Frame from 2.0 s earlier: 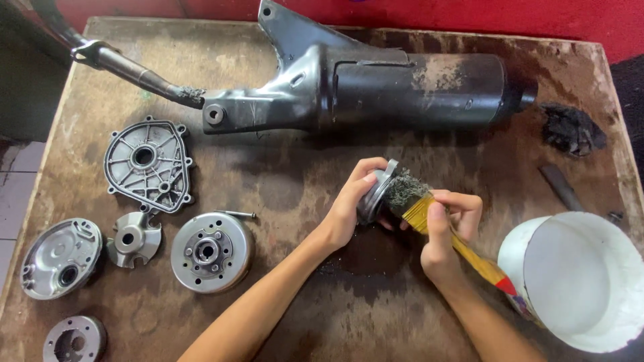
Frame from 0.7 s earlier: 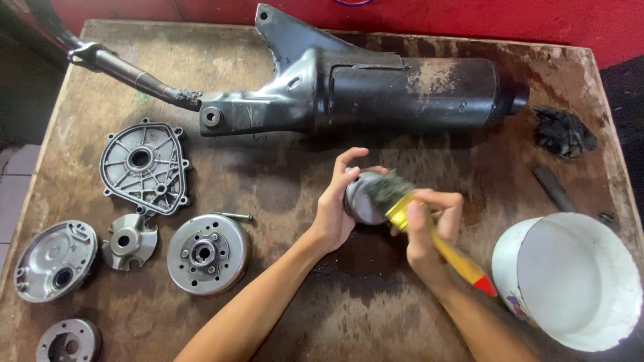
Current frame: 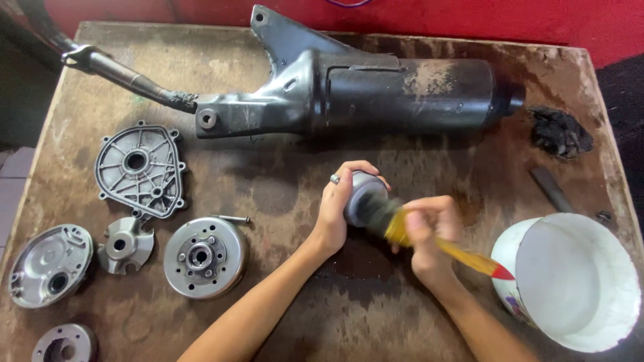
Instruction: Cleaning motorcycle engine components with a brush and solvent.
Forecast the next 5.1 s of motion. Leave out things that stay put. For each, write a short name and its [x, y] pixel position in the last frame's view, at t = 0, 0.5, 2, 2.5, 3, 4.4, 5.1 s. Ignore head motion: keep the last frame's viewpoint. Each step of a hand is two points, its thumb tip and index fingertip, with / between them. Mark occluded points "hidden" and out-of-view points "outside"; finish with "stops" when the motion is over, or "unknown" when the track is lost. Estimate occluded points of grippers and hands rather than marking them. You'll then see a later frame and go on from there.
yellow paintbrush with red tip: [433, 242] [422, 250] [422, 252] [434, 241] [433, 235] [426, 243] [433, 247]
left hand: [343, 171]/[371, 171] [332, 160]/[374, 176] [325, 158]/[368, 169] [328, 158]/[371, 169] [331, 159]/[372, 170] [329, 158]/[371, 168] [346, 168]/[380, 175]
right hand: [407, 214]/[408, 205] [407, 223]/[413, 215] [404, 223]/[408, 217] [419, 213]/[423, 209] [415, 214]/[418, 210] [409, 218]/[419, 208] [407, 219]/[413, 209]

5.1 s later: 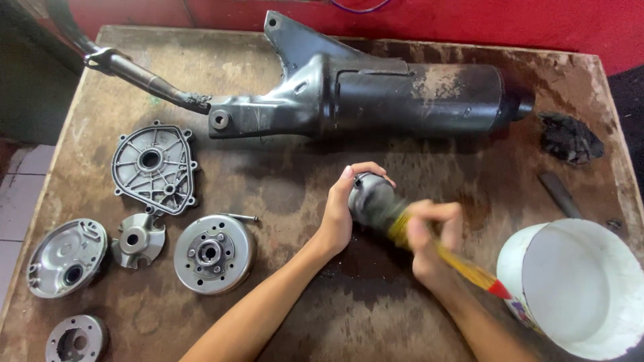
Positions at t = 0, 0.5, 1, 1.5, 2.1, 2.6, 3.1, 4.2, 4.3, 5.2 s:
yellow paintbrush with red tip: [433, 249] [424, 255] [425, 246] [433, 235] [428, 241] [433, 239] [431, 246] [439, 233] [432, 242] [428, 251]
left hand: [347, 170]/[381, 177] [353, 173]/[384, 177] [350, 169]/[381, 174] [344, 171]/[378, 174] [344, 171]/[379, 172] [340, 171]/[376, 174] [325, 163]/[370, 170] [334, 162]/[376, 170] [331, 160]/[373, 169] [340, 164]/[380, 173]
right hand: [408, 221]/[414, 211] [403, 230]/[413, 218] [410, 221]/[420, 210] [411, 214]/[421, 200] [410, 218]/[417, 207] [406, 216]/[413, 205] [405, 218]/[411, 208] [409, 211]/[413, 204] [414, 219]/[419, 212] [406, 222]/[413, 218]

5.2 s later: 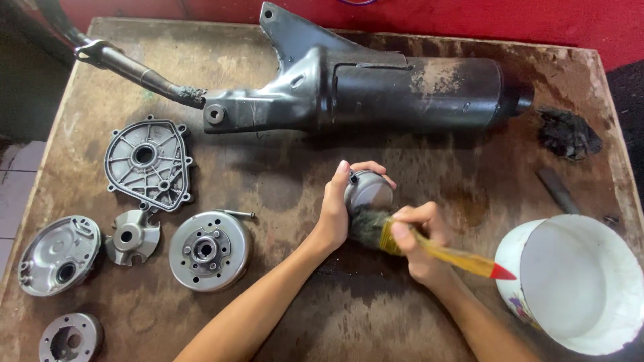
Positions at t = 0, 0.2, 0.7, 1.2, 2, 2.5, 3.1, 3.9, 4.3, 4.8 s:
yellow paintbrush with red tip: [428, 249] [425, 246] [443, 229] [444, 233] [448, 232] [432, 242] [434, 244] [426, 247] [435, 232] [441, 231]
right hand: [406, 220]/[413, 216] [407, 220]/[414, 211] [425, 205]/[432, 199] [418, 210]/[422, 206] [423, 204]/[425, 199] [405, 218]/[412, 214] [403, 216]/[412, 208] [400, 219]/[408, 210] [415, 210]/[421, 201] [414, 207]/[419, 201]

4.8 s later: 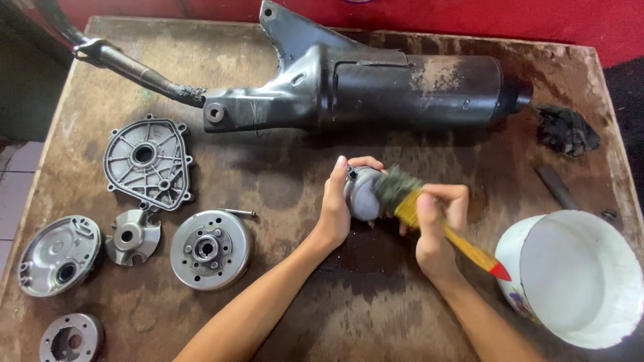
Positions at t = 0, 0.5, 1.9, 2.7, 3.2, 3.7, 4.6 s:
yellow paintbrush with red tip: [440, 228] [439, 236] [442, 234] [431, 242] [439, 231] [444, 227] [437, 232]

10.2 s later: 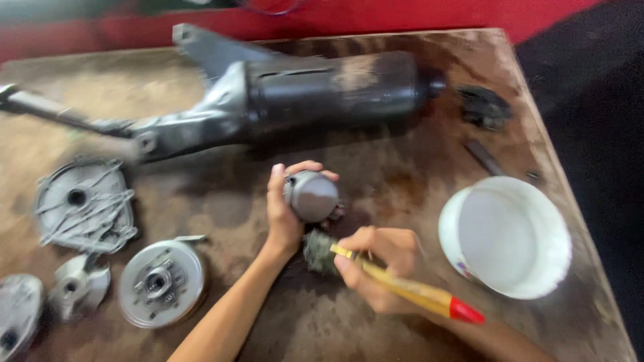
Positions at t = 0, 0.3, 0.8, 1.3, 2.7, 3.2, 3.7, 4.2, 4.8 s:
yellow paintbrush with red tip: [387, 281] [556, 238] [562, 228] [366, 242] [391, 213] [389, 223] [377, 229] [381, 224] [394, 216]
right hand: [348, 252]/[353, 243] [504, 207]/[510, 204] [505, 186]/[513, 177] [332, 214]/[335, 204] [360, 204]/[360, 199] [354, 213]/[354, 210] [345, 212]/[350, 209] [362, 197]/[366, 192] [364, 205]/[364, 203]

